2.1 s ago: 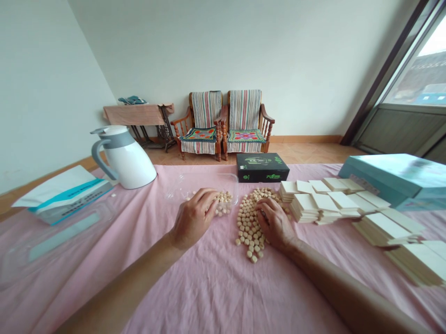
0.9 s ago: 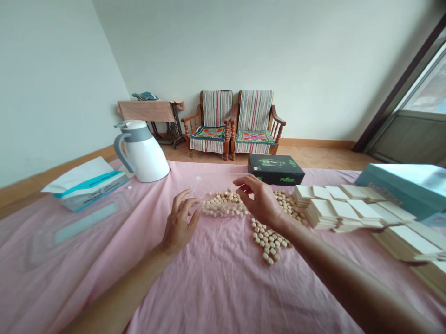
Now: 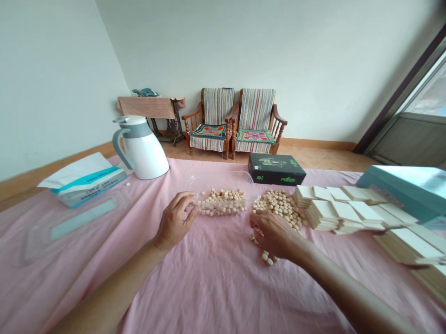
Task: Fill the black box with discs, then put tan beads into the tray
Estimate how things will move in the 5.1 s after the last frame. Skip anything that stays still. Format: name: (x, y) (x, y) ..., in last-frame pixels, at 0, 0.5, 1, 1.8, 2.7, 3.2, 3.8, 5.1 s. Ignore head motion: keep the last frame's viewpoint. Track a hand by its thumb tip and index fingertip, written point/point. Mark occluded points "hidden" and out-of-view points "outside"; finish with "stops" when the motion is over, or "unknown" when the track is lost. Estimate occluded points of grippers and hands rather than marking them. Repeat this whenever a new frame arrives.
right hand: (261, 229)/(257, 233) (249, 202)/(245, 205) (259, 226)/(252, 228) (249, 208)/(245, 211) (256, 224)/(254, 226) (245, 218)/(246, 223) (237, 218)/(236, 220) (241, 205)/(232, 205)

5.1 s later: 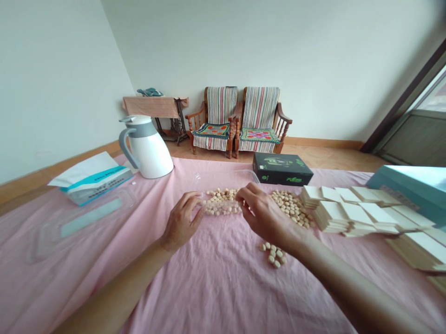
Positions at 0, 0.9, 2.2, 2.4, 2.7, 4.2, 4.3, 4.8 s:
right hand: (248, 206)/(238, 206) (255, 225)/(247, 228) (256, 221)/(252, 224) (251, 204)/(244, 192) (269, 219)/(265, 227) (272, 219)/(268, 226) (272, 222)/(266, 226) (263, 220)/(257, 225)

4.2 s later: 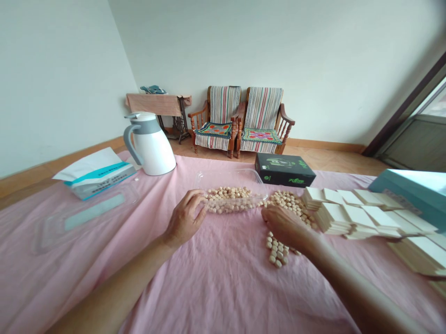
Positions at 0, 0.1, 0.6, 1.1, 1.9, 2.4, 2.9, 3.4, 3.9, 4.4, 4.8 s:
clear plastic tray: (230, 192) (230, 192) (230, 192) (230, 192) (230, 192) (229, 192) (227, 191) (228, 190) (239, 192) (248, 191) (258, 193)
left hand: (205, 206)/(207, 205) (205, 206)/(207, 205) (204, 207)/(207, 205) (205, 206)/(207, 204) (205, 206)/(207, 204) (204, 205)/(208, 203) (198, 200)/(201, 202) (198, 200)/(201, 202) (207, 203)/(213, 190) (242, 213)/(249, 200) (243, 202)/(249, 196)
right hand: (274, 219)/(269, 225) (274, 221)/(268, 226) (266, 219)/(260, 224) (276, 224)/(273, 231) (277, 228)/(269, 232) (269, 210)/(261, 210) (270, 195)/(265, 192) (267, 213)/(262, 217) (289, 213)/(283, 215) (299, 222)/(292, 219) (297, 223)/(291, 219)

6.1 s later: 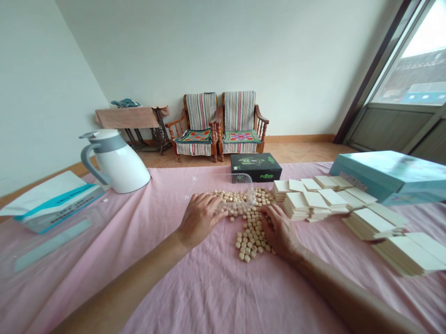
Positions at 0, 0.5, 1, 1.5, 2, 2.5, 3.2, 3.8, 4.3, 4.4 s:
left hand: (224, 210)/(224, 202) (221, 207)/(225, 199) (235, 229)/(236, 233) (234, 227)/(242, 227) (236, 233)/(240, 237) (230, 222)/(234, 223) (217, 198)/(220, 196) (240, 245)/(245, 244) (217, 192)/(220, 189) (226, 203)/(230, 202)

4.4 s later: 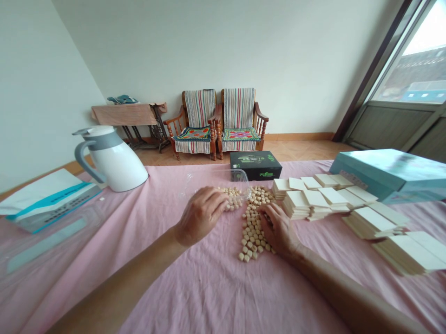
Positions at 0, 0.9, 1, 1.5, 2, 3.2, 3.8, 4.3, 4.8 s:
left hand: (225, 202)/(229, 201) (218, 190)/(221, 183) (220, 194)/(225, 187) (242, 216)/(251, 204) (220, 194)/(223, 190) (229, 211)/(232, 212) (234, 228)/(241, 229) (242, 233)/(246, 234) (243, 240)/(247, 242)

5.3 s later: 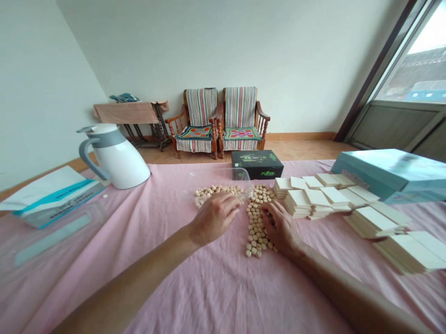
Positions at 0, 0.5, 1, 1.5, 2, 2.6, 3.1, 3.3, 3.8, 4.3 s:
tan wooden bead: hidden (248, 255) (248, 255) (248, 255) (248, 255) (238, 229) hidden hidden hidden hidden
left hand: (236, 208)/(239, 210) (250, 240)/(251, 242) (241, 213)/(242, 215) (248, 232)/(252, 234) (238, 208)/(240, 210) (239, 232)/(239, 233) (254, 248)/(251, 243) (261, 259)/(255, 254) (232, 191)/(236, 187) (262, 258)/(261, 256)

